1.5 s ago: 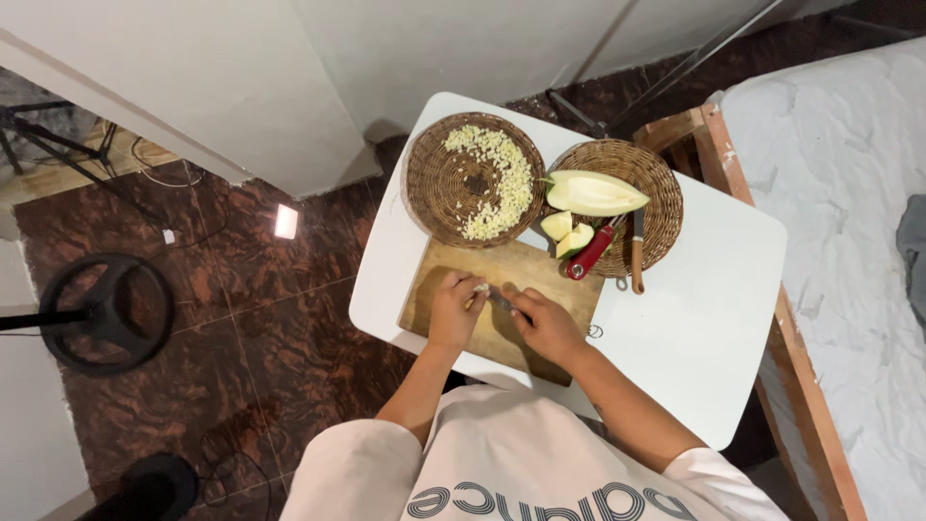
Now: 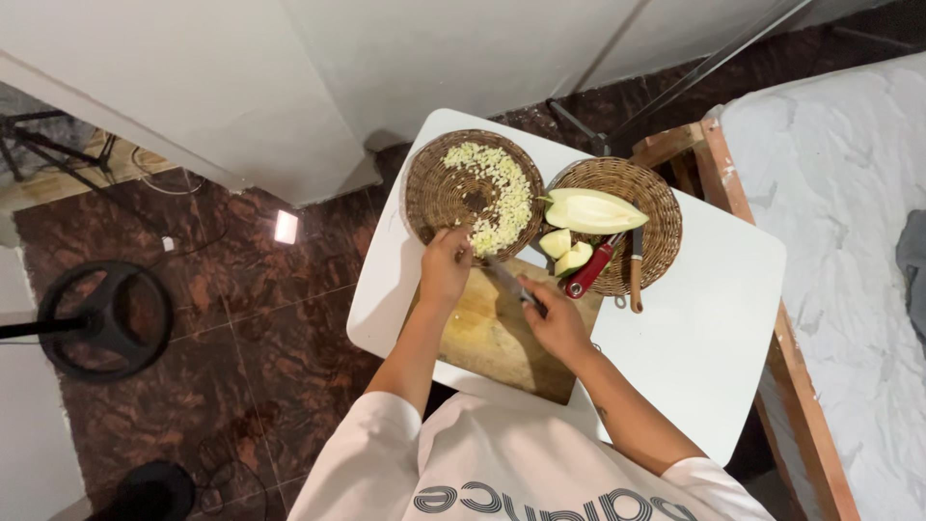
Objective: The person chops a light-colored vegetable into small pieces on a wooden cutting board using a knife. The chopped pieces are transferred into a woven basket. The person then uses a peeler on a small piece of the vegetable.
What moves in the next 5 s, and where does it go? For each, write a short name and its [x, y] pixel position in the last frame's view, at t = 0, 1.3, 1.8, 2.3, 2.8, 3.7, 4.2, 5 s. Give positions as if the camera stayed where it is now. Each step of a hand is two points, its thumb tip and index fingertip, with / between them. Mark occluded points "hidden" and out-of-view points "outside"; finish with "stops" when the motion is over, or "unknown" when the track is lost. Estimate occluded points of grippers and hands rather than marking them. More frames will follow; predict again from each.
black-handled knife: [518, 289] [523, 276] [528, 288] [543, 298] [568, 312] [579, 308] stops
red peeler: [592, 269] [592, 269] [592, 269] [592, 269] [592, 269] [592, 269] [607, 245] [556, 303]
woven basket of diced vegetable: [475, 197] [471, 199] [470, 198] [475, 195] [493, 188] [483, 185] stops
green-skinned vegetable chunk: [573, 259] [573, 259] [573, 259] [573, 259] [573, 259] [596, 243] [531, 269] [494, 281]
left hand: [469, 252]/[470, 231] [452, 242]/[465, 220] [443, 265]/[444, 253] [499, 266]/[491, 262] [537, 270]/[538, 242] [583, 267]/[599, 232] [524, 278]/[522, 251] [506, 296]/[496, 269]
right hand: [526, 307]/[521, 278] [528, 294]/[528, 268] [531, 307]/[534, 281] [544, 318]/[550, 294] [567, 333]/[575, 307] [605, 274]/[622, 257] [593, 252]/[626, 244] [550, 322]/[554, 310]

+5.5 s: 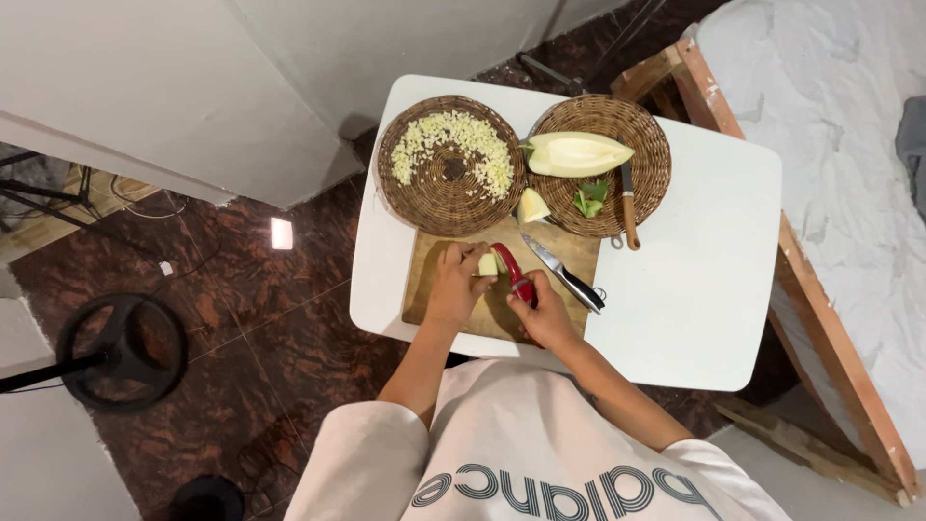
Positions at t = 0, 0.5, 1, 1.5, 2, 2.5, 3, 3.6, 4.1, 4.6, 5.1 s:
red peeler: [517, 276] [511, 279] [509, 280] [505, 274] [498, 271] [491, 270] [507, 261] [505, 277] [504, 276] [502, 271] [502, 267]
green-skinned vegetable chunk: [489, 265] [481, 265] [481, 268] [482, 268] [476, 271] [469, 276] [475, 273] [482, 271] stops
left hand: [493, 280]/[486, 245] [490, 279]/[474, 250] [489, 280]/[474, 253] [490, 279]/[472, 256] [484, 286]/[469, 261] [477, 289]/[458, 271] [485, 287]/[468, 262] [491, 281]/[476, 260] stops
right hand: [510, 299]/[522, 288] [505, 296]/[514, 287] [506, 296]/[516, 284] [502, 289]/[511, 280] [496, 285]/[503, 277] [490, 287]/[496, 273] [520, 283]/[521, 252] [505, 294]/[516, 271] [504, 293]/[514, 270] [503, 288]/[512, 264] [502, 282]/[512, 259]

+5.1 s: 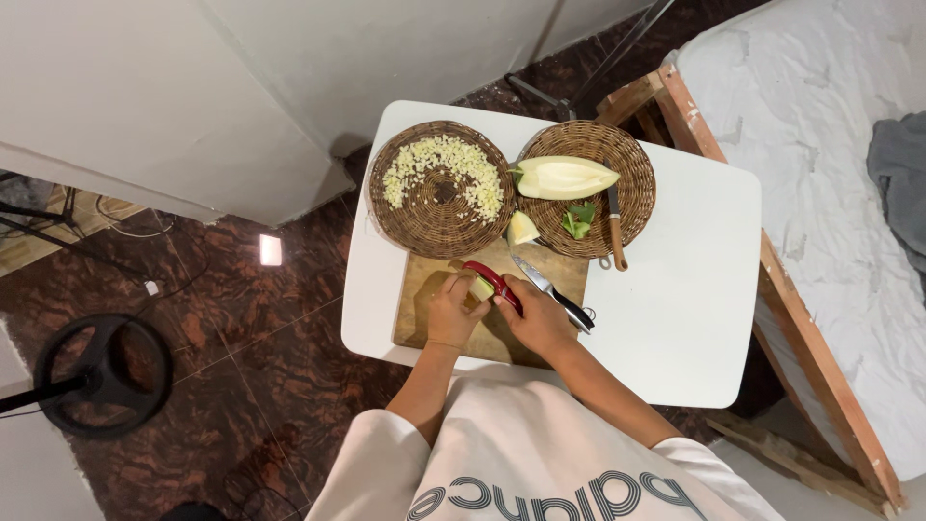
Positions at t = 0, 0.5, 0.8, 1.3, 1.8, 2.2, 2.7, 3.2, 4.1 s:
red peeler: [498, 284] [505, 288] [509, 290] [512, 298] [506, 294] [501, 288] [499, 287] [504, 290] [509, 285]
right hand: [499, 300]/[507, 277] [504, 306]/[514, 283] [508, 306]/[515, 286] [510, 315]/[518, 295] [506, 312]/[515, 291] [501, 306]/[510, 286] [497, 300]/[504, 281] [502, 306]/[509, 290] [511, 305]/[520, 278]

